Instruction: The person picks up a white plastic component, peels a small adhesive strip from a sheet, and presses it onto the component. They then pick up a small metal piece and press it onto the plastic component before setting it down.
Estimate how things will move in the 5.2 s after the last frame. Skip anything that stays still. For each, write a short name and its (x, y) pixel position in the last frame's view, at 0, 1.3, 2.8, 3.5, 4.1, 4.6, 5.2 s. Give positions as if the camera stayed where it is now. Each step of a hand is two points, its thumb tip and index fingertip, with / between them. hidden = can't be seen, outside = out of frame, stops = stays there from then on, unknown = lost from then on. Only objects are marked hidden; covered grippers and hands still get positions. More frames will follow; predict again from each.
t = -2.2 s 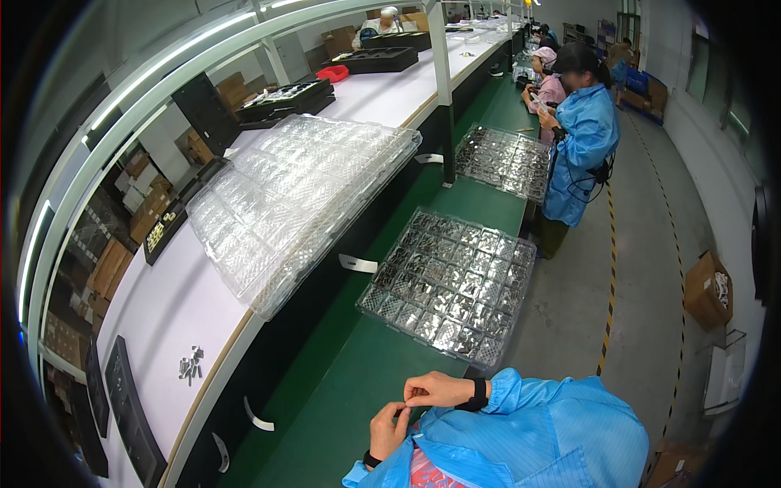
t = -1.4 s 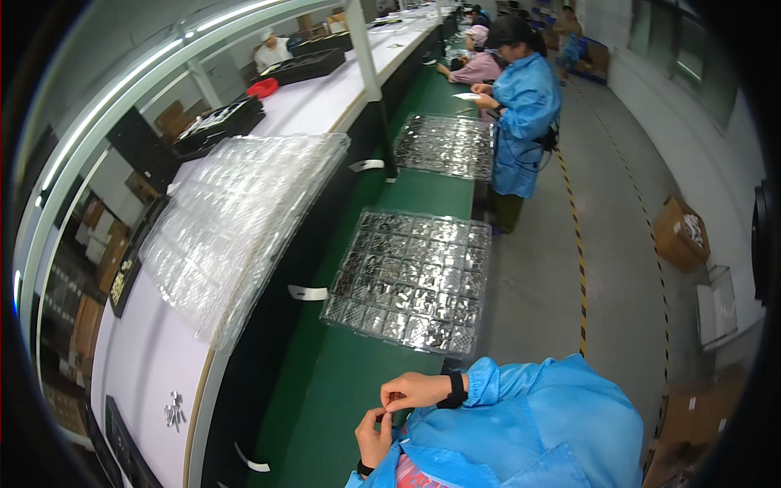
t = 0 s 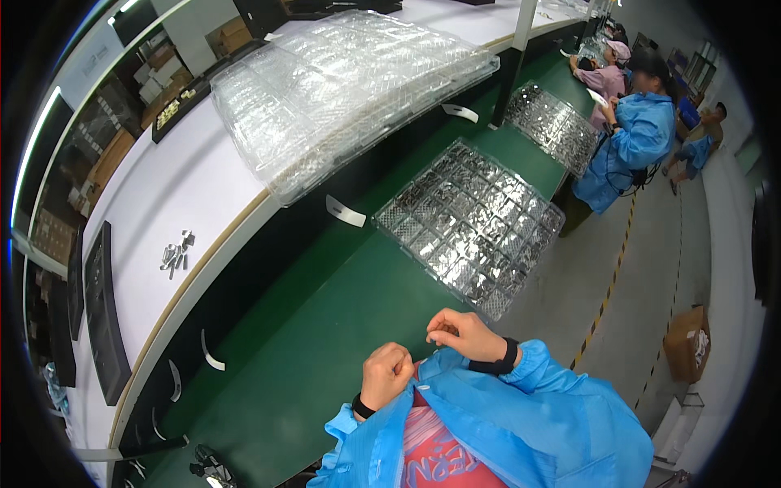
small metal piece: (428, 339) (415, 344) (394, 339) (417, 341) (407, 338) hidden hidden
left hand: (407, 357)/(405, 360) (410, 353)/(405, 356) (397, 352)/(395, 349) (420, 354)/(418, 352) (407, 353)/(404, 351) (404, 349)/(402, 347) (338, 337)/(336, 334)
right hand: (434, 334)/(432, 328) (418, 342)/(418, 336) (398, 339)/(398, 335) (422, 341)/(421, 336) (412, 339)/(412, 334) (405, 336)/(405, 330) unknown

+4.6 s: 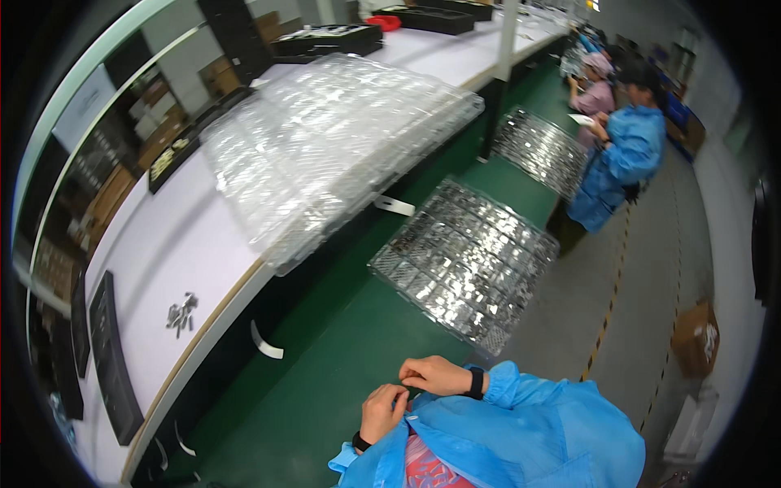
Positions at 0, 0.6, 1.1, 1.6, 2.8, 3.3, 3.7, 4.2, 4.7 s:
small metal piece: hidden hidden (407, 391) (423, 399) (398, 364) hidden hidden hidden hidden
left hand: (405, 394)/(402, 392) (342, 382)/(339, 378) (371, 413)/(334, 397) (375, 407)/(340, 391) (228, 333)/(196, 324) (203, 333)/(174, 324) stops

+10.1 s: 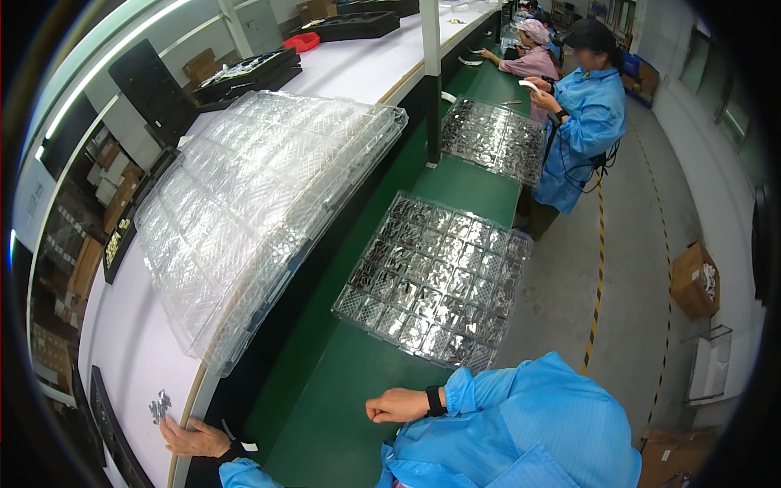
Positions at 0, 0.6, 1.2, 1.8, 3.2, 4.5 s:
left hand: (189, 417)/(164, 414) (188, 417)/(165, 415) (187, 416)/(164, 414) (188, 416)/(165, 415) (201, 392)/(173, 399) unknown
right hand: (377, 421)/(376, 417) (377, 421)/(376, 417) (382, 421)/(380, 417) (397, 398)/(395, 391) (407, 370)/(404, 366) (407, 371)/(404, 367)

